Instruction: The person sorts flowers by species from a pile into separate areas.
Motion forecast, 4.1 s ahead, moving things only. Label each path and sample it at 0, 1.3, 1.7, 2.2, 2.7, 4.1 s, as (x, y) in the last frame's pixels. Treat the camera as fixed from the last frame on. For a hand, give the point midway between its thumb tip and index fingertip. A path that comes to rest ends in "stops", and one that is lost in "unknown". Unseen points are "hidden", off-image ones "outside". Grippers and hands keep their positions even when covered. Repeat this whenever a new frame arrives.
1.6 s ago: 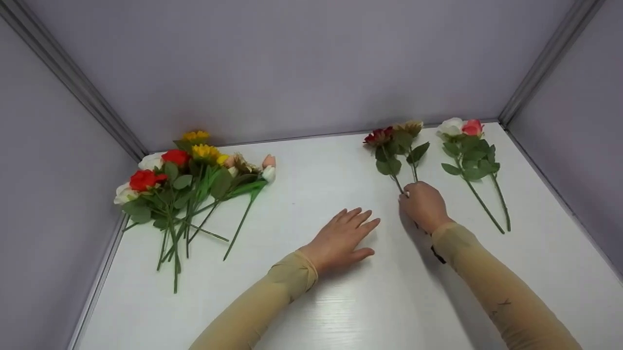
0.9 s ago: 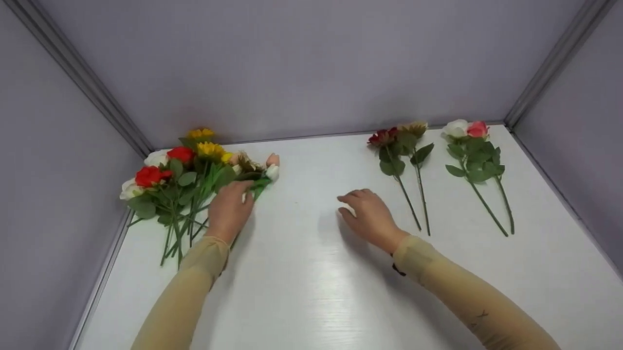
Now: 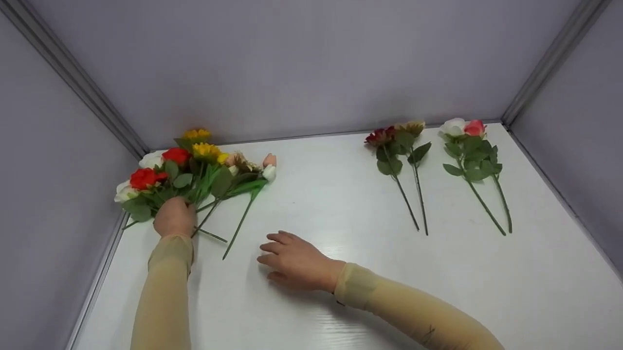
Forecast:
yellow sunflower: (201, 167) (277, 151) (319, 155) (331, 160) (324, 166) (414, 150)
left hand: (196, 207) (269, 184) (321, 188) (336, 188) (331, 182) (386, 230)
right hand: (266, 266) (302, 233) (326, 219) (336, 226) (334, 231) (419, 193)

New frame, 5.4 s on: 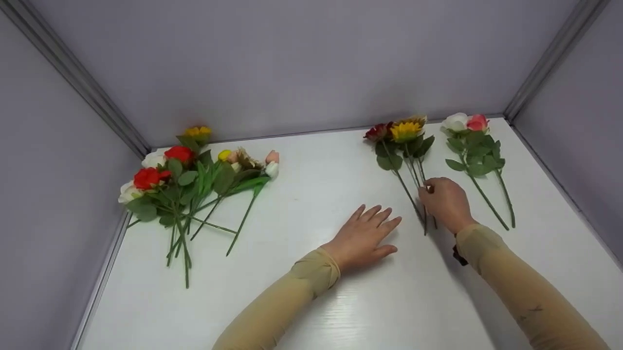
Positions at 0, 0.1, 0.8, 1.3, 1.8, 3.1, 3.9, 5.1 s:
red rose: (158, 194) (158, 194) (158, 194) (158, 194) (161, 195) (333, 154) (343, 162) (427, 136)
left hand: (397, 231) (394, 228) (259, 198) (175, 206) (184, 214) (334, 173) (345, 183) (396, 212)
right hand: (420, 187) (418, 184) (342, 205) (263, 249) (264, 258) (342, 216) (348, 217) (427, 190)

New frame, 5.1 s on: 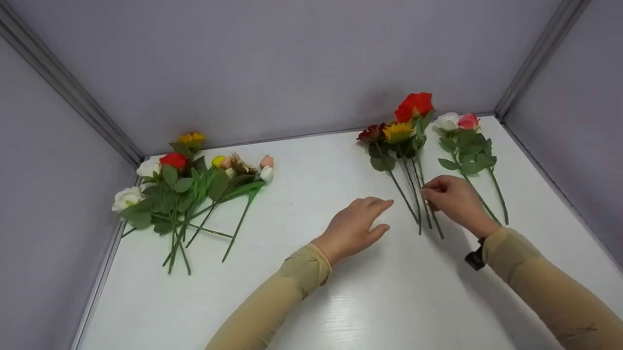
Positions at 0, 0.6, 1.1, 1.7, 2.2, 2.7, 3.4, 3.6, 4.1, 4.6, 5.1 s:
red rose: (418, 136) (491, 136) (489, 148) stops
red rose: (173, 182) (173, 182) (173, 182) (173, 182) (173, 182) (173, 182) (173, 182) (173, 182) (173, 182) (169, 185) (184, 169)
left hand: (391, 213) (425, 250) (430, 242) (430, 246) (424, 246) (353, 205) (213, 206) (199, 210) (172, 221) (176, 227) (194, 203)
right hand: (421, 190) (489, 178) (490, 183) (488, 183) (489, 179) (451, 159) (294, 239) (277, 255) (279, 257) (282, 259) (289, 250)

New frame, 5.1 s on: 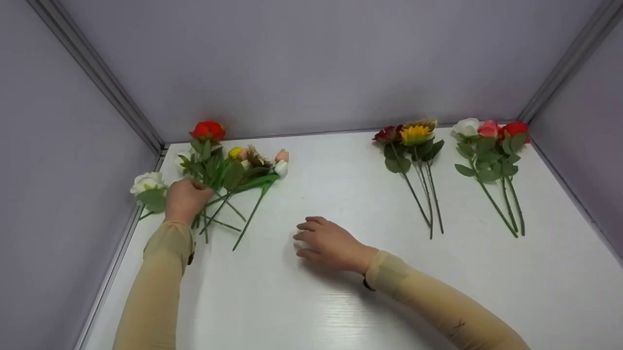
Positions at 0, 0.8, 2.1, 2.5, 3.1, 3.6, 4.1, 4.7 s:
red rose: (202, 157) (302, 142) (337, 158) (342, 159) (439, 119) (505, 143) (503, 152) (501, 152)
white rose: (187, 165) (224, 177) stops
left hand: (210, 192) (309, 181) (344, 171) (348, 173) (397, 203) (448, 251) (448, 255) (445, 258)
right hand: (298, 244) (324, 213) (344, 224) (347, 223) (438, 181) (509, 188) (511, 198) (511, 204)

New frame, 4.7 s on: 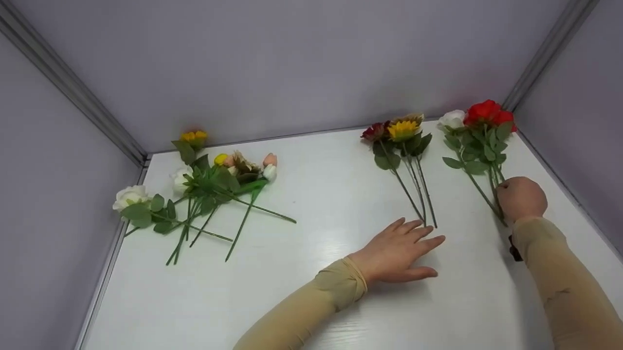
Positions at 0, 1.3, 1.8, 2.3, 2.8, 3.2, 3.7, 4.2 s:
white rose: (210, 187) (210, 187) (210, 187) (212, 187) (229, 165) (297, 154) (323, 156) (328, 157)
left hand: (441, 254) (340, 209) (231, 200) (232, 194) (251, 175) (306, 170) (332, 175) (335, 178)
right hand: (500, 194) (428, 168) (314, 219) (292, 225) (311, 210) (329, 220) (340, 229) (342, 222)

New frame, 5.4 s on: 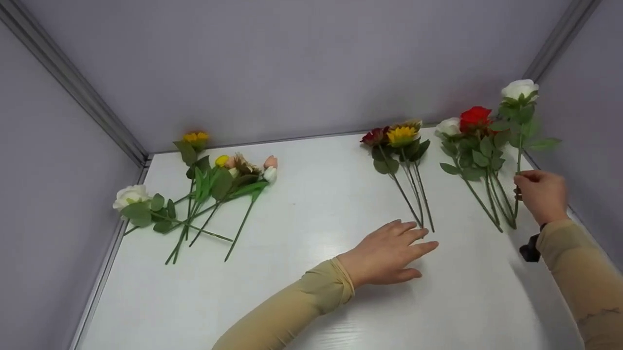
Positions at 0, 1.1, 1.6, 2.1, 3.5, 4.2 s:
white rose: (521, 128) (496, 147) stops
white rose: (150, 212) (150, 212) (150, 212) (150, 212) (152, 208) (241, 162)
left hand: (427, 257) (418, 260) (407, 252) (306, 200) (178, 214) (254, 176)
right hand: (511, 173) (499, 193) (501, 179) (406, 181) (280, 250) (306, 226)

